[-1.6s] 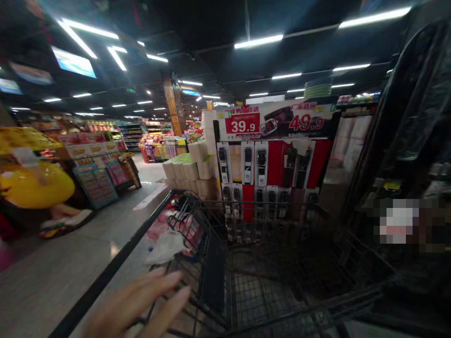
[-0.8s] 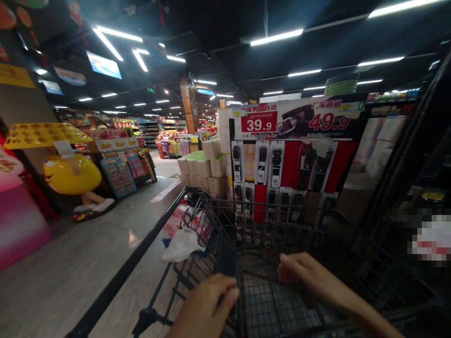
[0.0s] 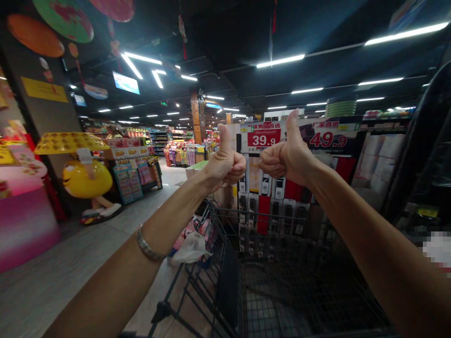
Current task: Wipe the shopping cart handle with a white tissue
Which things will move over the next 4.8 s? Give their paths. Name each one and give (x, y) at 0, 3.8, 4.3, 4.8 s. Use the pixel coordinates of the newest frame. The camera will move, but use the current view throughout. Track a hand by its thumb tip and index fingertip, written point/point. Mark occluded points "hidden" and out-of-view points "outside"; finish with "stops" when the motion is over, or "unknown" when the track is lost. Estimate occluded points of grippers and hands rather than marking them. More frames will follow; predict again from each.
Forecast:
white tissue: (190, 249) (193, 276) (203, 241) (185, 274)
right hand: (279, 116)/(278, 158) (201, 272)/(189, 275) (209, 240)/(202, 240) (191, 275)/(187, 280)

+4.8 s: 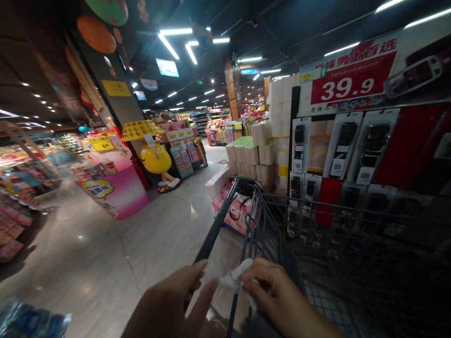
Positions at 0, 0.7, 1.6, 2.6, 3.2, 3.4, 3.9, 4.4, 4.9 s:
white tissue: (237, 278) (245, 235) (254, 223) (253, 210) (253, 215) (254, 224) (253, 214) (258, 204) (248, 206)
right hand: (245, 284)/(240, 288) (251, 242)/(247, 249) (259, 231)/(246, 227) (263, 217)/(250, 214) (259, 224)/(247, 221) (261, 233)/(246, 232) (259, 220)/(248, 218) (261, 208)/(254, 210) (254, 208)/(246, 211)

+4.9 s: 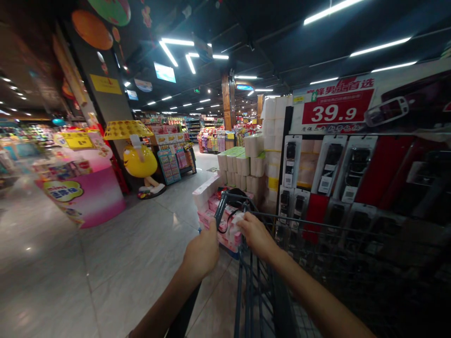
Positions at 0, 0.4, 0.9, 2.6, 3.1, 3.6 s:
white tissue: (240, 222) (236, 242) (243, 240) (250, 271) (252, 242) (251, 253)
left hand: (216, 243)/(216, 225) (216, 243)/(218, 227) (216, 243)/(215, 224) (248, 239)/(247, 250) stops
right hand: (245, 224)/(236, 227) (246, 242)/(233, 247) (252, 253)/(238, 244) (254, 288)/(241, 277) (253, 251)/(247, 255) (259, 265)/(248, 267)

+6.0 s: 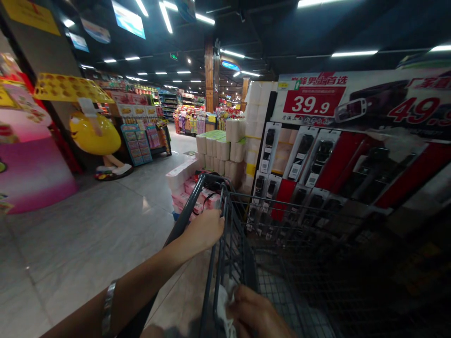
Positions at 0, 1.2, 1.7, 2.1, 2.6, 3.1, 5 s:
white tissue: (225, 306) (227, 237) (229, 272) (228, 288) (232, 250) (234, 287) (235, 326)
left hand: (222, 218)/(222, 225) (222, 219)/(224, 224) (223, 219)/(226, 222) (223, 217)/(225, 224) (224, 217)/(225, 221) (223, 219)/(227, 217) (235, 305)/(234, 292)
right hand: (238, 324)/(223, 331) (236, 242)/(227, 244) (242, 284)/(225, 282) (242, 297)/(226, 294) (245, 260)/(233, 257) (247, 307)/(229, 312) outside

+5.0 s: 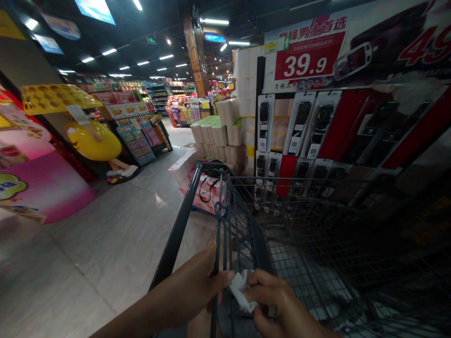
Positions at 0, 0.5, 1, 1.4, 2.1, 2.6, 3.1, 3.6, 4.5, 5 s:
white tissue: (242, 290) (237, 263) (243, 240) (235, 235) (254, 281) (244, 259) (246, 257) (249, 258) (264, 292) outside
left hand: (237, 274)/(236, 264) (237, 274)/(240, 264) (237, 274)/(241, 265) (236, 275)/(240, 267) (234, 275)/(237, 263) (236, 274)/(237, 264) (233, 270)/(235, 256) (236, 266)/(236, 260) (258, 270)/(253, 263) (260, 276)/(256, 261)
right hand: (255, 315)/(237, 322) (245, 282)/(228, 280) (251, 246)/(242, 249) (242, 246)/(233, 252) (264, 290)/(258, 297) (254, 267)/(244, 272) (252, 260)/(244, 263) (258, 261)/(246, 262) (277, 316)/(264, 312) outside

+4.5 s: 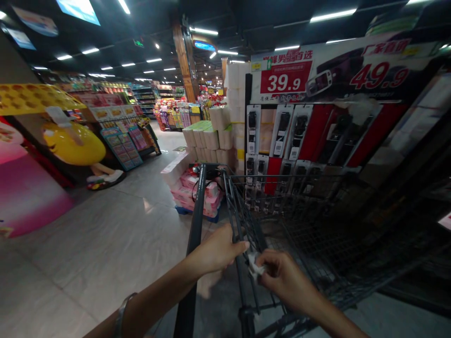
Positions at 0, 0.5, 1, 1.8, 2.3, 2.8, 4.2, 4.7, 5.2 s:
white tissue: (255, 264) (259, 291) (258, 291) hidden hidden outside outside outside hidden
right hand: (266, 280)/(255, 278) (267, 306)/(251, 307) (269, 304)/(250, 300) unknown

